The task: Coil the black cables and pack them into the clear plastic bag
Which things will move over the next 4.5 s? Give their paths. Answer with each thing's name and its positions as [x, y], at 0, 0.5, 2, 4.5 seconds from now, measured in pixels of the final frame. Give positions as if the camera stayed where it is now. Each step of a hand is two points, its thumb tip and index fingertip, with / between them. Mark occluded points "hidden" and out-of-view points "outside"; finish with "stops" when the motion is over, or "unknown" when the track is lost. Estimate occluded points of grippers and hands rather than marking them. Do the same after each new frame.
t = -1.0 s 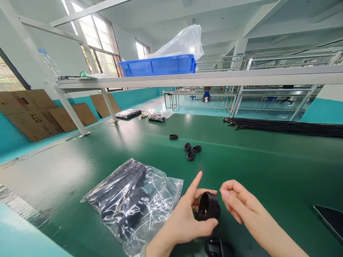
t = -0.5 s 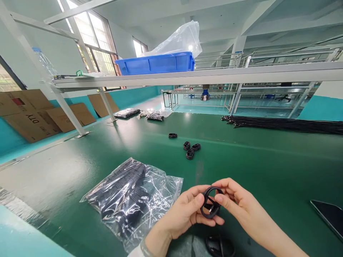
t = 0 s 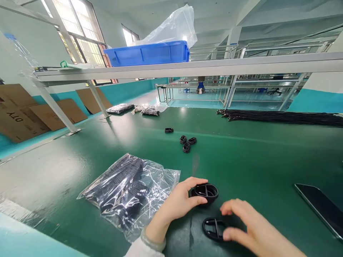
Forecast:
coiled black cable: [205, 193] [200, 193] [197, 198] [162, 194]
coiled black cable: [215, 228] [203, 186] [218, 208] hidden
clear plastic bag of cables: [129, 193] [129, 193] [125, 203] [141, 202]
left hand: [208, 202]/[208, 181] [203, 206]/[202, 175] [163, 202]/[164, 209] [163, 227]/[151, 204]
right hand: [224, 226]/[222, 215] [218, 196]/[211, 185] [196, 213]/[218, 188] [158, 180]/[166, 165]

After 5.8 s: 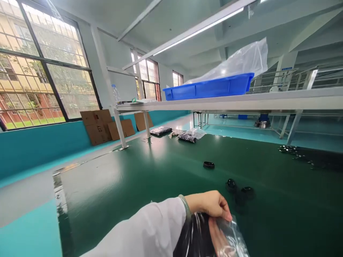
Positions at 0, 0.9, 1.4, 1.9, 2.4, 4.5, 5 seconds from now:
clear plastic bag of cables: [209, 237] [205, 233] [206, 234] [192, 242] outside hidden [173, 219]
left hand: [232, 224]/[227, 220] [223, 212]/[220, 210] [228, 208]/[224, 209] [194, 211]/[195, 210] [213, 211]/[203, 214] outside unknown

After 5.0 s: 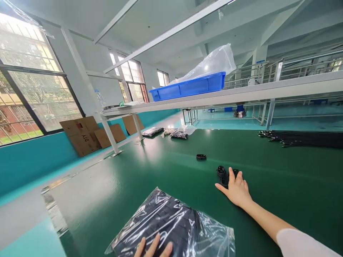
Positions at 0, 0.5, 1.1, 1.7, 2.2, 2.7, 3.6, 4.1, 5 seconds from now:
clear plastic bag of cables: [172, 202] [169, 167] [181, 140] [188, 148] stops
bunch of small black cable coils: [227, 176] [208, 158] [211, 156] [217, 153] stops
right hand: [218, 181]/[231, 168] [205, 160]/[205, 158] [196, 151]/[200, 143] [204, 171]/[209, 160] unknown

